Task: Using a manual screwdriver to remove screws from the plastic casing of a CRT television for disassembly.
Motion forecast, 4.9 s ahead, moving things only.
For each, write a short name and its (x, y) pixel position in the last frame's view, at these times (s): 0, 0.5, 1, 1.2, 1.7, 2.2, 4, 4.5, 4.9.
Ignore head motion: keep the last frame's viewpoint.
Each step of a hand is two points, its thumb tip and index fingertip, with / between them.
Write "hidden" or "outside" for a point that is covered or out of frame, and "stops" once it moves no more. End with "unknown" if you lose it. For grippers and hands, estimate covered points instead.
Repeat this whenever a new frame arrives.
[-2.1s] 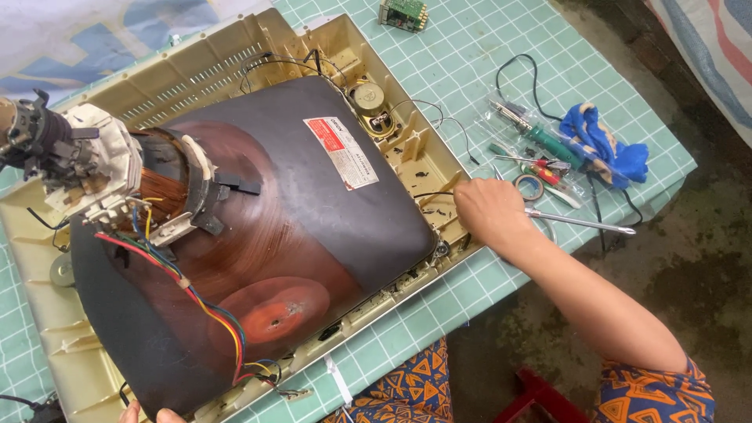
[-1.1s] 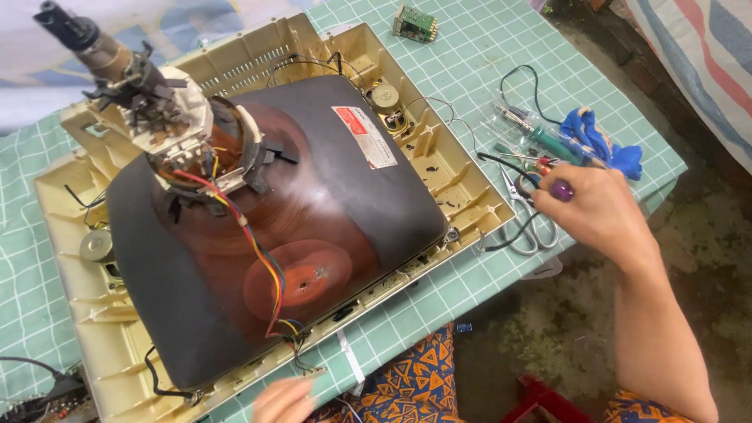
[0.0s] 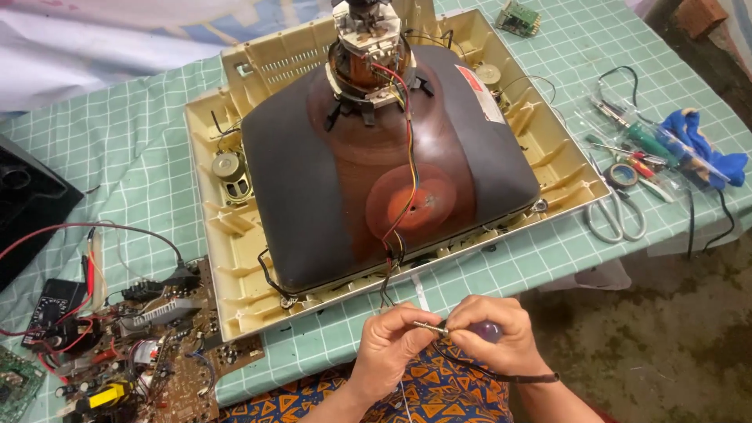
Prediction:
purple-handled screwdriver: (485, 333) (472, 338) (468, 352) (468, 356) (473, 345) (464, 338) (499, 333) (470, 314) (464, 303)
black wire tie with eyelet: (503, 376) (497, 384) (449, 372) (473, 300) (516, 389) (505, 380) (442, 272) (453, 288) (453, 288)
long metal screw: (429, 327) (422, 325) (416, 334) (415, 337) (418, 336) (415, 338) (373, 309) (374, 318) (373, 319)
left hand: (432, 331)/(440, 320) (417, 327)/(428, 318) (409, 338)/(421, 333) (412, 343)/(421, 335) (423, 346)/(427, 342) (427, 354)/(428, 350) (365, 313)/(366, 308) (371, 321)/(368, 313) (369, 321)/(370, 315)
right hand: (450, 335)/(450, 328) (433, 337)/(437, 329) (427, 351)/(434, 339) (427, 351)/(436, 339) (436, 352)/(439, 342) (434, 350)/(429, 332) (640, 357)/(619, 374) (628, 325)/(574, 329) (605, 297)/(562, 302)

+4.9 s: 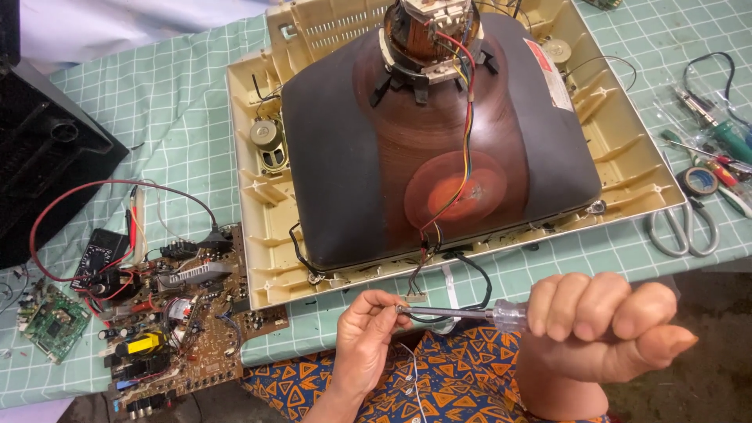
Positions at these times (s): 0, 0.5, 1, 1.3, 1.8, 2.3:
purple-handled screwdriver: (505, 315) (525, 302) (553, 308) (614, 310) outside (747, 250)
black wire tie with eyelet: (488, 289) (488, 289) (478, 270) (545, 277) (658, 257) (681, 254)
long metal screw: (398, 309) (396, 307) (449, 305) (506, 286) (650, 218) (630, 203)
left hand: (395, 311)/(396, 304) (394, 311)/(398, 303) (459, 315)/(455, 293) (503, 317)/(496, 275) (450, 306)/(451, 284) (430, 310)/(429, 294)
right hand: (685, 338)/(623, 332) (595, 297)/(608, 266) (618, 295)/(606, 293) (700, 314)/(682, 308) outside outside

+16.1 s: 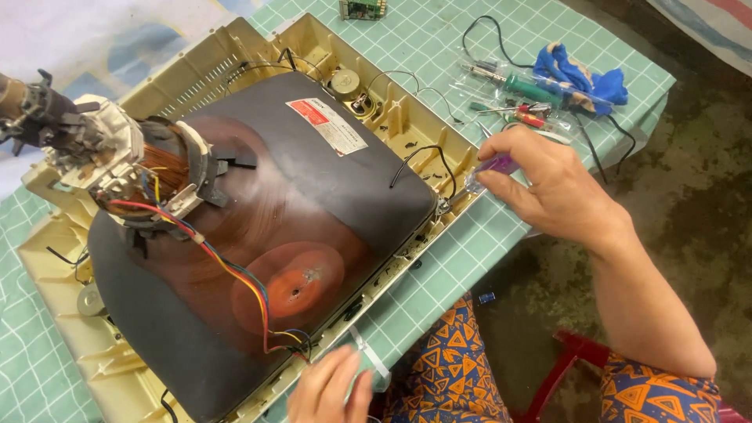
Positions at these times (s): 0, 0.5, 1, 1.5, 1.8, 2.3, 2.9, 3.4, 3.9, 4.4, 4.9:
purple-handled screwdriver: (485, 174) (486, 164) (487, 159) (489, 160) (481, 178) hidden hidden (477, 152) (501, 179) (499, 171) (496, 162)
black wire tie with eyelet: (431, 147) (433, 136) (419, 156) (412, 160) (423, 155) stops
long metal screw: (445, 206) (451, 199) (456, 193) (461, 187) hidden hidden hidden hidden hidden hidden hidden
right hand: (482, 178)/(483, 156) (485, 166)/(483, 152) (476, 163)/(476, 154) (482, 177)/(482, 144) (473, 190)/(469, 148) (468, 174)/(474, 160) (477, 187)/(492, 187) (483, 178)/(476, 162) (478, 188)/(486, 180) (477, 175)/(490, 172) (474, 186)/(486, 176)

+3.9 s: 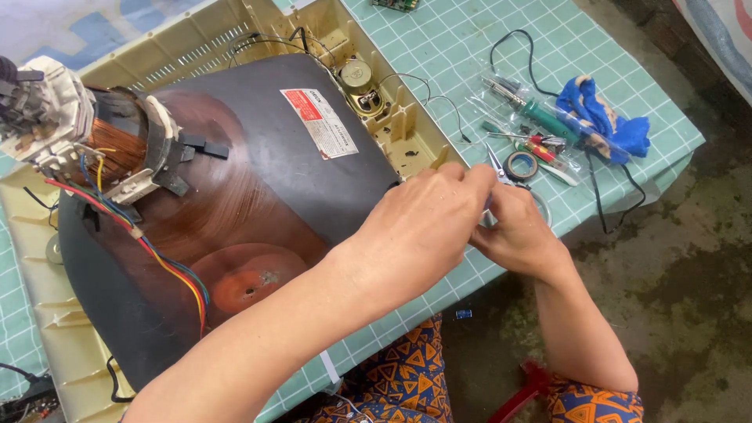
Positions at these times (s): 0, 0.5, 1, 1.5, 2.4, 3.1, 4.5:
purple-handled screwdriver: (486, 217) (486, 208) (485, 198) (483, 216) hidden hidden (486, 211)
left hand: (435, 229)/(466, 202) (467, 191)/(461, 191) (499, 219)/(471, 176) (443, 210)/(465, 194) (460, 190)/(459, 192) (445, 210)/(463, 200) (512, 219)/(513, 204)
right hand: (464, 218)/(474, 211) (464, 206)/(477, 207) (461, 215)/(474, 208) (465, 214)/(474, 208) (470, 222)/(481, 242) (457, 219)/(466, 214) (441, 215)/(454, 179)

